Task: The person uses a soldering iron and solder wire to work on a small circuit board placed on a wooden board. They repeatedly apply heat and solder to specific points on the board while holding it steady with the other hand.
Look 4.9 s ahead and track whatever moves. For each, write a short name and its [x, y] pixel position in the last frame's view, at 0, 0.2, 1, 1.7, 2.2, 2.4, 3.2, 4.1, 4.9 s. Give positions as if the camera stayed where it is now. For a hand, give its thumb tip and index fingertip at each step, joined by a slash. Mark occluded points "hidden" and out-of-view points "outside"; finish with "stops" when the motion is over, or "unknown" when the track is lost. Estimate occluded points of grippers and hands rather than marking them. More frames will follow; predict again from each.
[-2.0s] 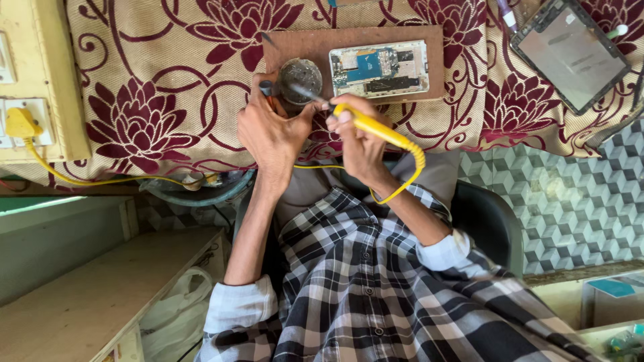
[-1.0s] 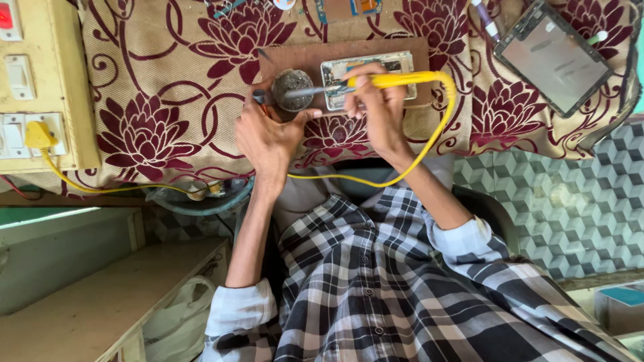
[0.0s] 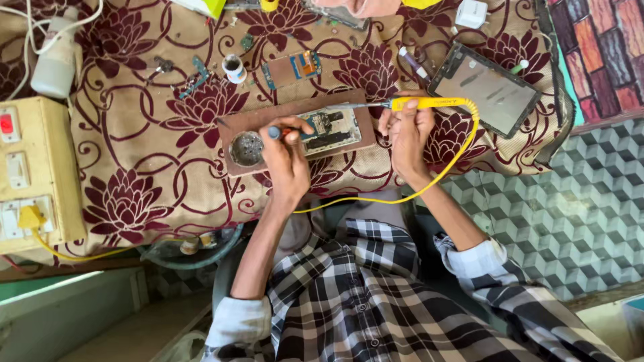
yellow soldering iron: [409, 103] [405, 96] [397, 107] [390, 110] [393, 110] [391, 109] [390, 109] [391, 112] [389, 117]
orange screwdriver with blue-grey cap: [285, 132] [297, 123] [292, 136] [285, 132] [285, 133] [286, 134] stops
left hand: [291, 128]/[291, 122] [299, 124]/[302, 117] [292, 136]/[294, 123] [289, 132]/[290, 114] [289, 136]/[288, 114] [291, 134]/[288, 111] [291, 137]/[287, 109] [293, 144]/[289, 108] [293, 144]/[288, 110]
right hand: [412, 101]/[400, 96] [407, 92]/[397, 88] [403, 102]/[390, 104] [393, 99]/[388, 106] [398, 97]/[392, 106] [394, 99]/[389, 105] [393, 99]/[386, 106] [395, 101]/[389, 108] [393, 105]/[388, 112]

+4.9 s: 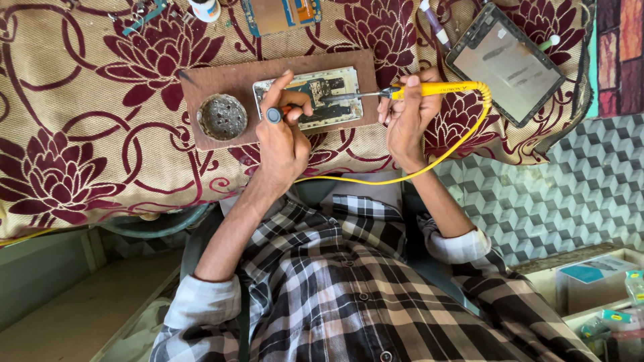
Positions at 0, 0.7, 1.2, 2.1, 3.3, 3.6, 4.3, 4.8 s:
yellow soldering iron: [409, 92] [410, 93] [406, 115] [404, 67] [408, 73] [416, 72] [410, 74] [428, 73]
orange screwdriver with blue-grey cap: [282, 112] [285, 112] [285, 108] [291, 106] [292, 107] [284, 108] [294, 109] [297, 126]
left hand: [287, 118]/[286, 76] [292, 122]/[287, 75] [290, 117]/[285, 70] [297, 123]/[290, 69] [297, 120]/[294, 66] [290, 121]/[281, 64] [296, 124]/[297, 69] [294, 126]/[304, 95]
right hand: [416, 79]/[407, 85] [418, 80]/[412, 85] [400, 105]/[406, 105] [404, 48]/[404, 64] [411, 59]/[410, 70] [422, 56]/[418, 66] [412, 61]/[414, 69] [441, 60]/[428, 67]

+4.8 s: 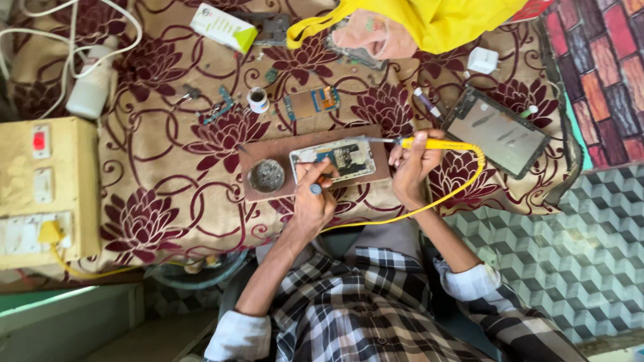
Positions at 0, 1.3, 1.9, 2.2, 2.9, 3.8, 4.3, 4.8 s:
yellow soldering iron: [416, 144] [355, 198] [321, 185] [308, 185] [311, 179] [308, 163] [360, 154] [418, 147]
orange screwdriver with blue-grey cap: [321, 184] [229, 205] [236, 205] [242, 202] [248, 203] [246, 205] [227, 211] [296, 176]
left hand: [319, 185]/[326, 162] [265, 201]/[223, 176] [268, 195]/[238, 179] [268, 193]/[241, 174] [268, 192]/[238, 174] [267, 195]/[239, 178] [260, 198]/[211, 188] [299, 176]/[297, 166]
right hand: [422, 135]/[416, 140] [359, 193]/[351, 201] [319, 179]/[320, 182] [301, 179]/[305, 181] [303, 171]/[307, 178] [300, 155]/[304, 164] [360, 147]/[347, 158] [422, 146]/[417, 141]

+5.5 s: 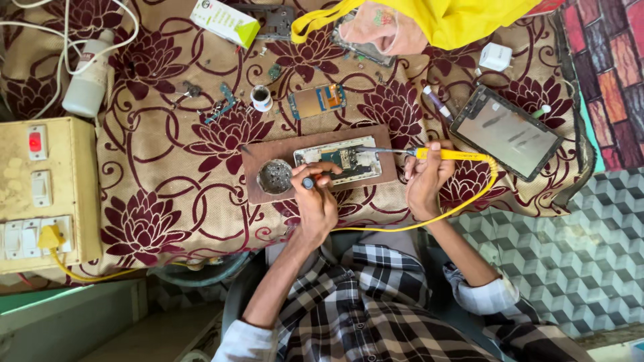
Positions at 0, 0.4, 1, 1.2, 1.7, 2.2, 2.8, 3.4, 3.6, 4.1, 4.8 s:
yellow soldering iron: [430, 154] [429, 149] [421, 149] [418, 147] [420, 150] [419, 151] [419, 153] [421, 155] [419, 159] [402, 150] [418, 135]
orange screwdriver with blue-grey cap: [314, 179] [321, 183] [323, 189] [324, 187] [325, 187] [326, 189] [325, 190] [322, 184] [320, 182] [325, 179] [326, 182]
left hand: [320, 173]/[317, 171] [324, 179]/[323, 177] [324, 182]/[325, 175] [325, 184]/[326, 177] [327, 181]/[327, 176] [326, 187]/[327, 178] [325, 185]/[327, 176] [324, 189]/[321, 164] [322, 186]/[318, 159] [328, 184]/[325, 161] [328, 190]/[327, 161]
right hand: [438, 145]/[427, 150] [433, 143]/[423, 149] [425, 140]/[408, 142] [422, 141]/[408, 144] [425, 142]/[412, 146] [424, 143]/[411, 148] [424, 144]/[412, 149] [423, 146]/[414, 151] [417, 150]/[413, 155] [396, 140]/[399, 148] [418, 127]/[409, 135]

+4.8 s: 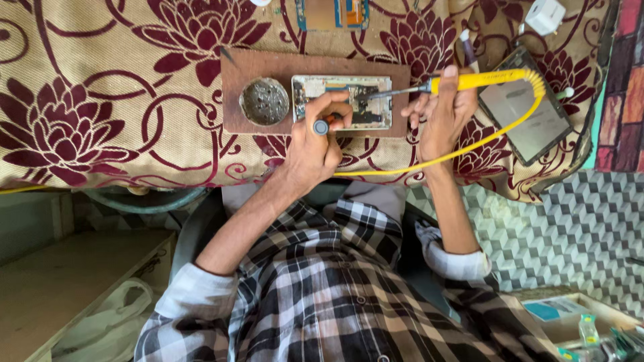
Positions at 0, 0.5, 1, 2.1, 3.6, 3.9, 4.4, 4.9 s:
yellow soldering iron: [449, 83] [444, 111] [431, 135] [435, 97] [434, 127] [432, 132] [438, 128] [436, 124]
left hand: [326, 132]/[337, 93] [325, 130]/[338, 105] [324, 131]/[336, 109] [327, 121]/[339, 105] [324, 121]/[337, 101] [326, 125]/[342, 98] [327, 113]/[338, 93] [326, 123]/[341, 88]
right hand: [453, 73]/[436, 81] [446, 102]/[431, 99] [419, 129]/[424, 116] [425, 85]/[427, 105] [440, 120]/[436, 115] [435, 127]/[434, 119] [442, 125]/[440, 116] [443, 119]/[439, 113]

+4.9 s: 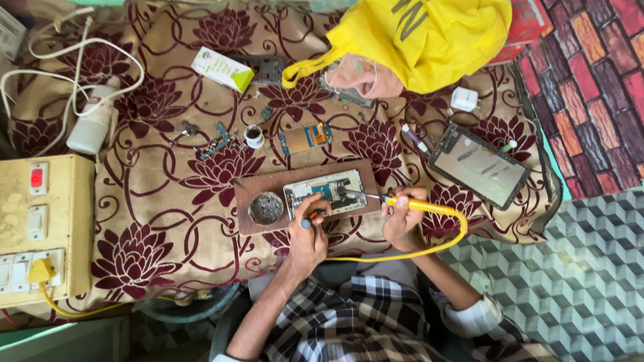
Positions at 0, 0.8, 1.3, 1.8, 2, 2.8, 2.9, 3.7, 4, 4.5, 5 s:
orange screwdriver with blue-grey cap: [312, 218] [310, 221] [309, 223] [308, 220] [308, 221] [311, 223] [311, 223] [312, 223] [313, 225] [314, 225] [293, 203]
left hand: [314, 219]/[315, 194] [312, 217]/[310, 197] [315, 216]/[316, 208] [314, 215]/[316, 207] [314, 214]/[317, 206] [313, 220]/[316, 204] [313, 220]/[317, 205] [314, 222]/[318, 204] [314, 219]/[320, 206] [313, 226]/[320, 207] [297, 199]/[300, 192]

